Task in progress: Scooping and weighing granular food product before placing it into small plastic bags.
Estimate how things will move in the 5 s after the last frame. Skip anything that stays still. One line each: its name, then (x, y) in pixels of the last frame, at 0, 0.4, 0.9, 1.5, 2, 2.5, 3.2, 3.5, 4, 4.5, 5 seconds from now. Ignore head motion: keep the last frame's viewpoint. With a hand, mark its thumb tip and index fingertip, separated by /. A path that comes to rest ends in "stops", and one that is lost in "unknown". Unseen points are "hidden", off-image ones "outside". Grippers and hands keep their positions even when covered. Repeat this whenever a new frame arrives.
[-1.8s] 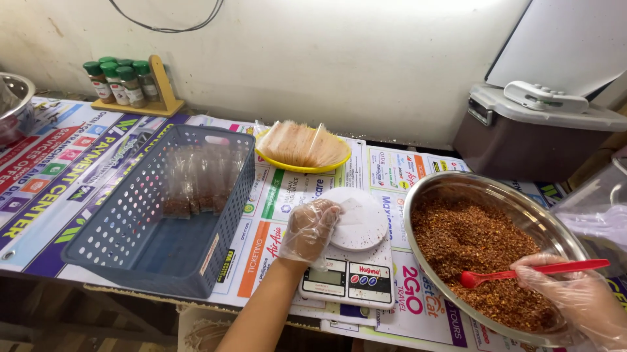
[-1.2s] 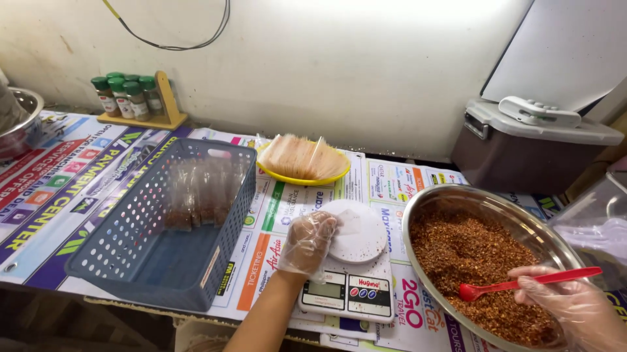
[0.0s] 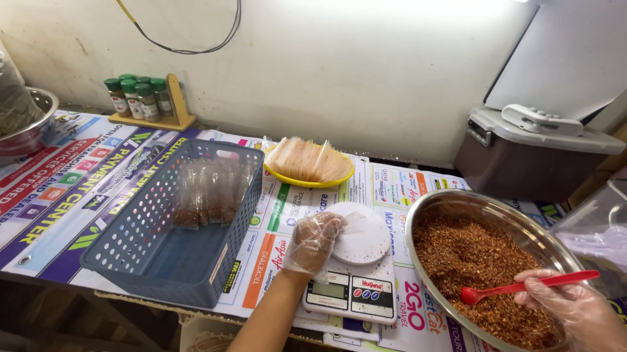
red plastic spoon: (526, 286) (545, 280) (509, 269) (530, 250) (602, 288) (526, 260) (531, 261) (542, 275) (569, 292) (556, 287) (557, 274)
small clear plastic bag: (348, 222) (348, 222) (349, 223) (351, 221) (353, 224) (347, 224) (348, 222) (349, 223) (395, 232) (449, 238) (463, 239)
left hand: (337, 218)/(345, 225) (337, 218)/(345, 226) (337, 219)/(345, 227) (341, 219)/(347, 226) (339, 218)/(347, 225) (338, 219)/(346, 227) (339, 219)/(346, 228) (339, 218)/(346, 227) (389, 221)/(383, 234) (457, 240)/(413, 238) (467, 238)/(425, 245)
right hand: (533, 286)/(519, 277) (586, 270)/(575, 279) (515, 262)/(500, 263) (538, 242)/(529, 247) (626, 266)/(618, 271) (537, 252)/(529, 252) (538, 258)/(542, 256) (559, 270)/(554, 265) (614, 299)/(596, 296) (601, 290)/(577, 290) (613, 280)/(584, 277)

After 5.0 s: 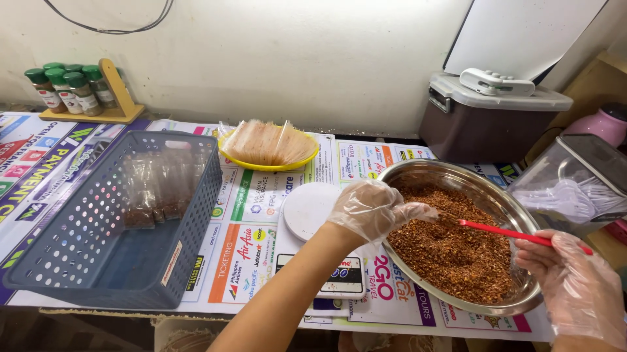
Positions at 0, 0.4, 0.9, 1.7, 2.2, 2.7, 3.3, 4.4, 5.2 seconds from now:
red plastic spoon: (511, 234) (515, 214) (488, 213) (473, 220) (473, 221) (478, 222) (485, 232) stops
small clear plastic bag: (421, 211) (420, 192) (332, 203) (302, 198) (283, 194) hidden hidden hidden hidden
left hand: (424, 210)/(386, 220) (409, 182)/(411, 208) (317, 167)/(360, 196) (311, 183)/(327, 188) (289, 181)/(299, 178) (272, 201)/(276, 215) (281, 203)/(281, 215) (279, 203)/(283, 216) (279, 204)/(277, 220)
right hand: (560, 235)/(535, 235) (587, 234)/(557, 224) (527, 225)/(512, 218) (511, 224)/(497, 222) (511, 223)/(497, 222) (515, 226)/(503, 225) (526, 229)/(513, 231) stops

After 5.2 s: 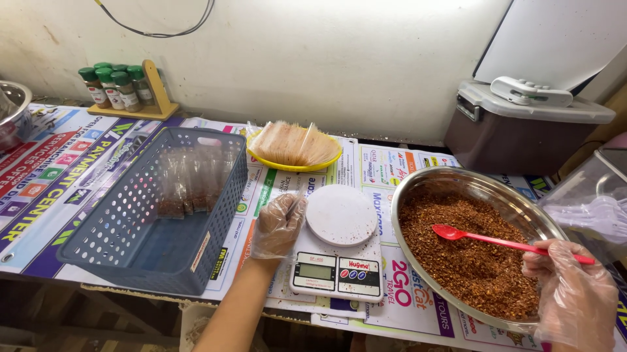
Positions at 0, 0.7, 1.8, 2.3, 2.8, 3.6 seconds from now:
small clear plastic bag: hidden (303, 186) (336, 206) (335, 211) (340, 211) (341, 211)
left hand: (300, 201)/(297, 217) (308, 175)/(321, 178) (342, 184)/(354, 180) (337, 185)/(352, 194) (345, 210)/(345, 204) (339, 228)/(342, 212)

